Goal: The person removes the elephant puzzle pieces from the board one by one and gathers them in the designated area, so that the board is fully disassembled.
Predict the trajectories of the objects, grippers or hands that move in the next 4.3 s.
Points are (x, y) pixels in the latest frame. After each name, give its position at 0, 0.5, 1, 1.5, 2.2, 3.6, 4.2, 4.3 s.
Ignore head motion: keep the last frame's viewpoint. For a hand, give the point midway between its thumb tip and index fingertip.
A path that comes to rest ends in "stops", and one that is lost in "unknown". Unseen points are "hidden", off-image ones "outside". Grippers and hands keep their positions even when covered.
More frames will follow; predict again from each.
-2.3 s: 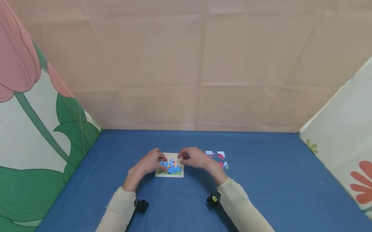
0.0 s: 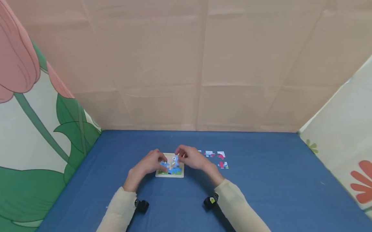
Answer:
blue puzzle piece with elephant eye and cheek: (176, 160) (185, 160) (196, 159) (204, 160) (211, 163) (211, 166) hidden hidden
left hand: (175, 166) (174, 166) (175, 164) (175, 163) (172, 161) stops
right hand: (183, 157) (193, 156) (204, 155) (212, 156) (219, 159) (206, 157) (183, 157) (181, 158)

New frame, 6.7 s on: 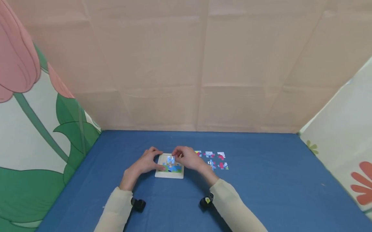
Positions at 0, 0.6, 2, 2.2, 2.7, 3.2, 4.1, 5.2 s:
light blue puzzle edge piece: (171, 160) (185, 158) (198, 164) stops
blue and green corner puzzle piece: (178, 168) (178, 168) (178, 168) (178, 168) (178, 168) (178, 168) (178, 164) (189, 161)
right hand: (180, 158) (195, 157) (209, 161) (209, 161) (202, 160) (188, 162) (184, 164) (196, 158)

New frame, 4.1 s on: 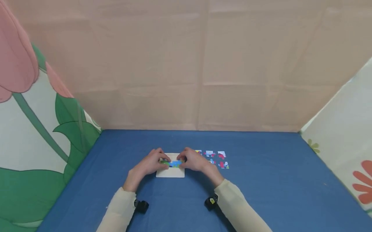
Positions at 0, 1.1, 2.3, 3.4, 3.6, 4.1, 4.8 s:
blue and green corner puzzle piece: (178, 164) (190, 161) (210, 165) (227, 175) (227, 175) (228, 177) (227, 178)
right hand: (185, 164) (196, 158) (217, 162) (233, 171) (234, 172) (233, 171) (207, 163)

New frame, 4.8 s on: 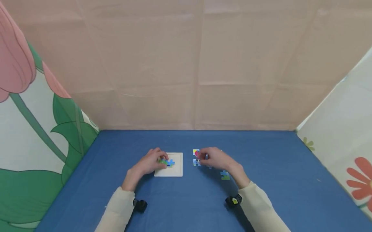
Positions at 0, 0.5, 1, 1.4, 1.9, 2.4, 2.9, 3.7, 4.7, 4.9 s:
puzzle piece with elephant feet: (170, 163) (170, 163) (170, 163) (169, 163) (172, 161) (181, 161) (194, 162) (207, 169) (211, 174) (213, 174)
right hand: (205, 162) (187, 160) (179, 161) (178, 162) (182, 160) (190, 160) (203, 162) (217, 168) (221, 173) (221, 172)

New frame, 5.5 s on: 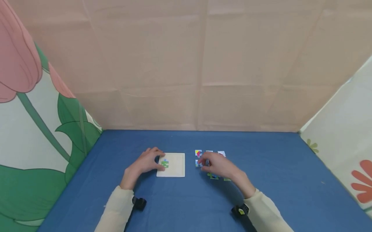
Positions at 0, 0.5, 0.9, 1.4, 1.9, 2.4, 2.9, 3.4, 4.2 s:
green corner puzzle piece: (164, 164) (164, 164) (164, 164) (164, 164) (165, 163) (166, 163) (170, 164) (179, 164) (198, 171)
right hand: (207, 167) (188, 165) (178, 163) (173, 163) (172, 164) (174, 164) (179, 164) (188, 164) (207, 173)

